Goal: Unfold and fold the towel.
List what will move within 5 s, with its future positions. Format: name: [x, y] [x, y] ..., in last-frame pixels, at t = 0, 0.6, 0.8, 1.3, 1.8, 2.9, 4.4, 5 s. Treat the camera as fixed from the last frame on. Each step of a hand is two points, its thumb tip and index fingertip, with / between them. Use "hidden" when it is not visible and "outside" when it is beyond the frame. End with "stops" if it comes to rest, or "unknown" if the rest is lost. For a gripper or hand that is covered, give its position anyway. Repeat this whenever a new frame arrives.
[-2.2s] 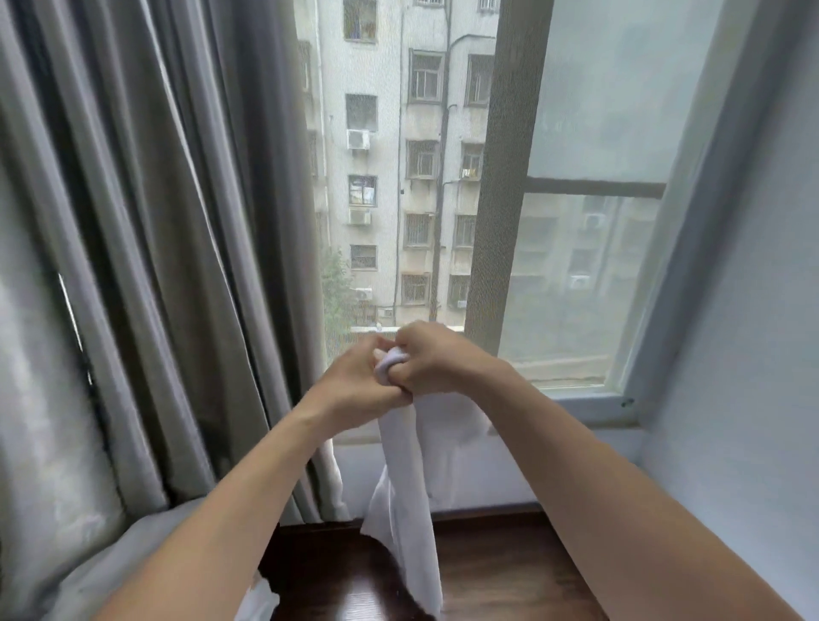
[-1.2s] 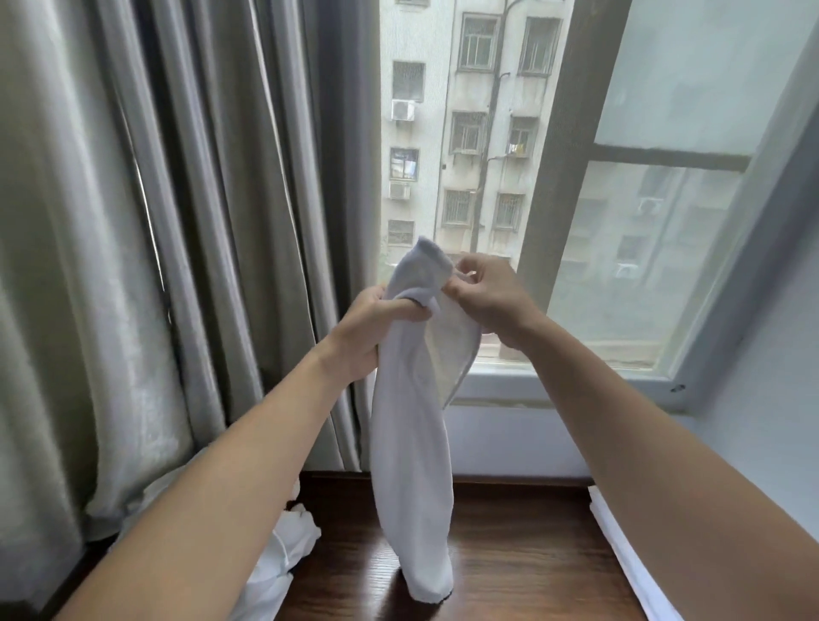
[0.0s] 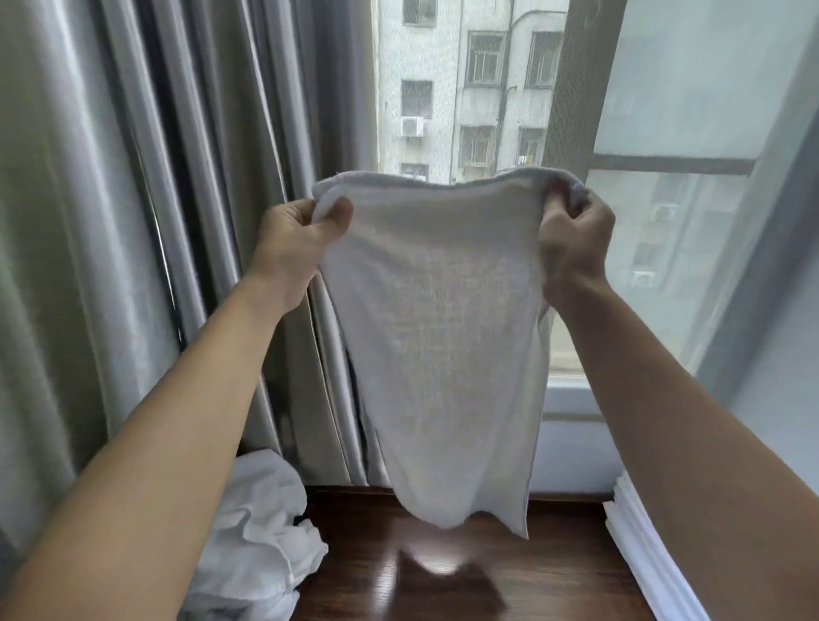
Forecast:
white towel: [442, 346] [436, 418] [435, 436] [456, 334] [462, 511] outside [447, 602] [442, 541]
left hand: [350, 204]/[350, 220] [354, 211]/[359, 228] [365, 263]/[359, 283] [352, 235]/[357, 242] [325, 449]/[334, 460] [380, 521]/[384, 528] [383, 504]/[388, 502] [354, 483]/[352, 480]
right hand: [557, 182]/[538, 202] [522, 228]/[518, 240] [531, 274]/[523, 283] [577, 237]/[572, 232] [599, 434]/[577, 446] [538, 537]/[534, 553] [486, 521]/[490, 527] [521, 485]/[531, 478]

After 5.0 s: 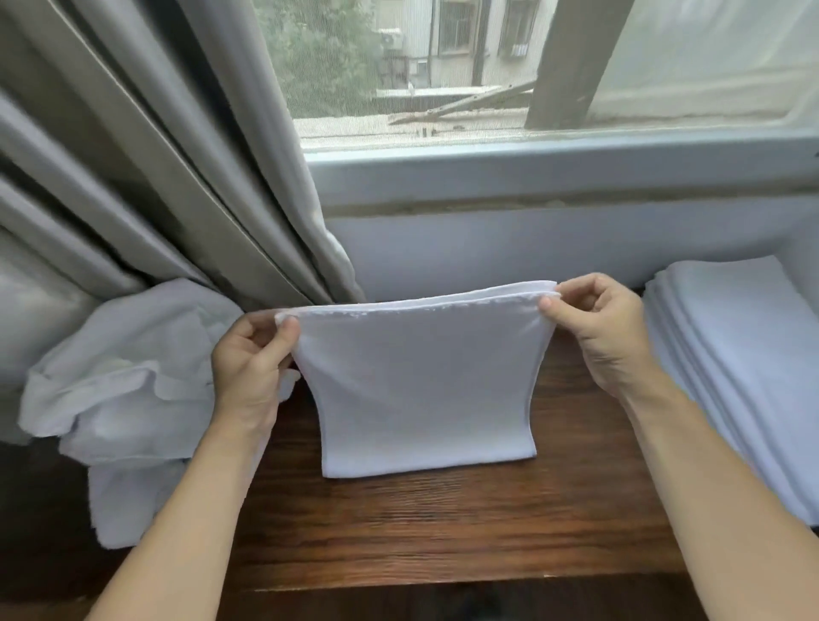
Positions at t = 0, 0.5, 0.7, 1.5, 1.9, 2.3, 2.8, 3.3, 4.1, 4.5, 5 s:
white towel: [425, 382] [414, 425] [413, 418] [428, 446] [430, 496] [432, 423] [428, 414] [428, 418] [438, 399] [512, 405] outside
left hand: [294, 320]/[288, 318] [231, 305]/[234, 290] [246, 310]/[243, 288] [296, 454]/[304, 452] [310, 530]/[317, 525] [330, 373]/[325, 363] [383, 391]/[377, 372] [384, 408]/[365, 368] [338, 381]/[335, 371] [393, 288]/[383, 288] [694, 192]/[681, 189]
right hand: [538, 302]/[556, 293] [592, 287]/[585, 289] [586, 276]/[577, 276] [557, 446]/[561, 442] [545, 528]/[542, 525] [518, 374]/[516, 373] [468, 396]/[469, 376] [481, 407]/[482, 368] [544, 392]/[551, 385] [698, 410]/[689, 401] outside

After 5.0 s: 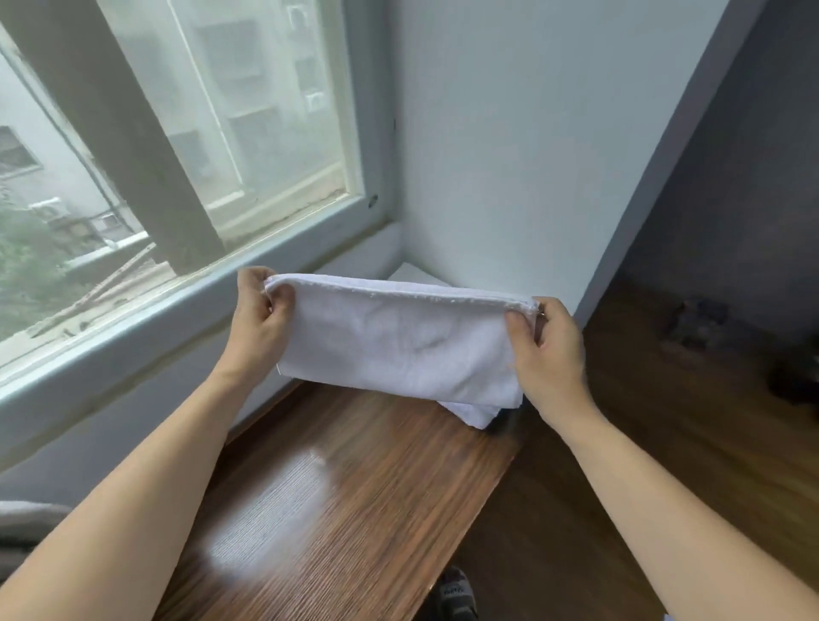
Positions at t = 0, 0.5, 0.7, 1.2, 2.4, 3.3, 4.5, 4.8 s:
white towel: [402, 342] [452, 329] [452, 342] [455, 339] [429, 301] stops
left hand: [283, 283]/[276, 285] [401, 250]/[386, 248] [397, 277]/[386, 272] [402, 267]/[396, 262] [290, 297]/[277, 278] outside outside outside
right hand: [511, 312]/[517, 318] [537, 308]/[538, 311] [521, 334]/[527, 336] [519, 336]/[539, 319] [326, 286]/[320, 268] outside unknown

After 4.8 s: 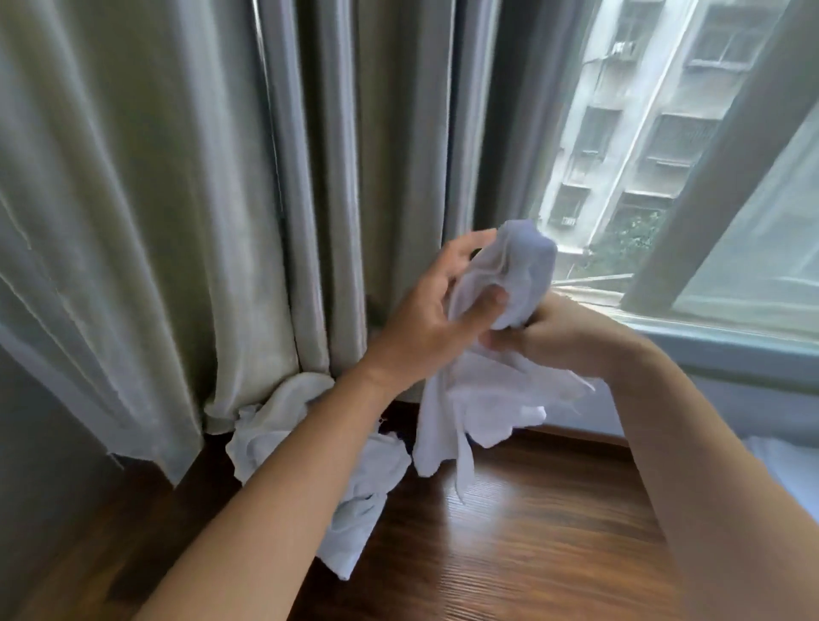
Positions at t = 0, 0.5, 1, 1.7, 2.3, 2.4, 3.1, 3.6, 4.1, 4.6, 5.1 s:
white towel: [493, 352] [613, 411] [787, 437] [736, 422] [653, 376] [650, 370] [757, 322] outside outside [606, 604] [558, 575]
left hand: [510, 297]/[497, 244] [572, 323]/[562, 319] [738, 353]/[686, 320] [738, 203]/[683, 251] [592, 191]/[555, 231] [571, 202]/[550, 229] [557, 52]/[572, 59] [566, 332]/[568, 337] outside [491, 463]/[483, 479] [466, 460]/[468, 468]
right hand: [480, 336]/[469, 330] [686, 358]/[687, 361] [701, 275]/[692, 274] [632, 360]/[644, 337] [757, 297]/[770, 318] [766, 281]/[758, 280] outside outside outside [703, 516]/[694, 531] [613, 488]/[610, 496]

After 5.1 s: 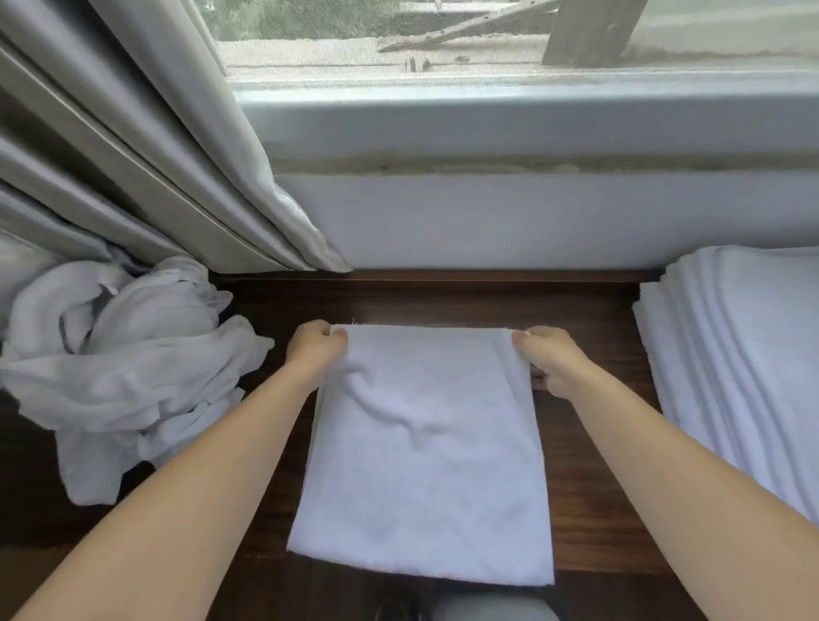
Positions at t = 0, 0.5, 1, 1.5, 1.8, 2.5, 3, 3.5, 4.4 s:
white towel: [429, 448] [424, 443] [413, 443] [400, 305] [401, 404] [393, 481] [407, 417] stops
left hand: [334, 333]/[331, 345] [325, 336]/[324, 353] [263, 342]/[247, 310] [152, 241]/[123, 229] [244, 427]/[242, 423] [263, 500]/[265, 496] [304, 357]/[300, 343] [403, 409]/[402, 371] [405, 403]/[399, 361]
right hand: [516, 335]/[512, 343] [526, 331]/[520, 335] [583, 350]/[590, 340] [687, 254]/[703, 226] [599, 440]/[572, 433] [532, 520]/[522, 504] [516, 373]/[512, 371] [409, 414]/[417, 376] [411, 403]/[416, 362]

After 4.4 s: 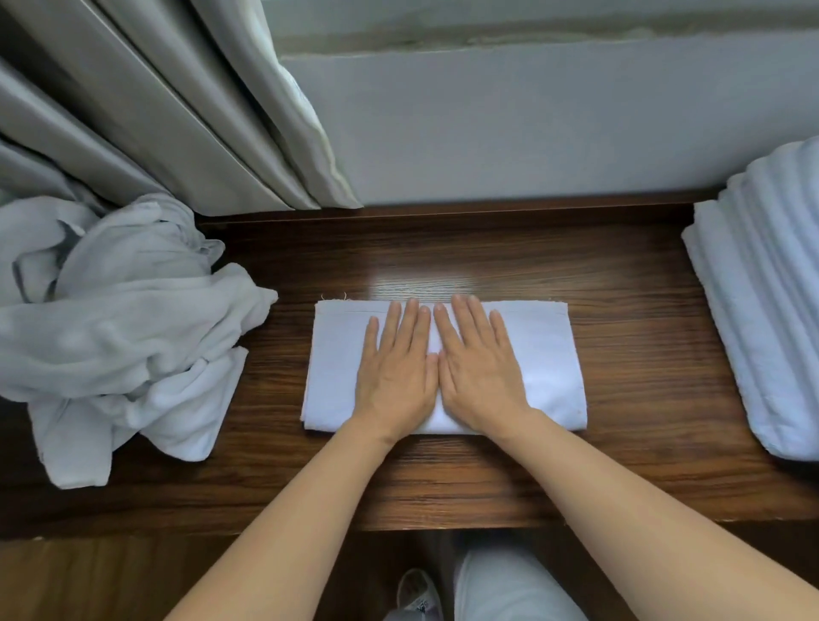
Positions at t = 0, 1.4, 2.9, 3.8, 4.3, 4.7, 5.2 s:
white towel: [443, 365] [476, 327] outside outside outside outside outside
left hand: [434, 352]/[423, 307] [313, 287]/[306, 271] outside outside outside outside outside
right hand: [440, 353]/[442, 308] [635, 338]/[637, 337] outside outside outside outside outside

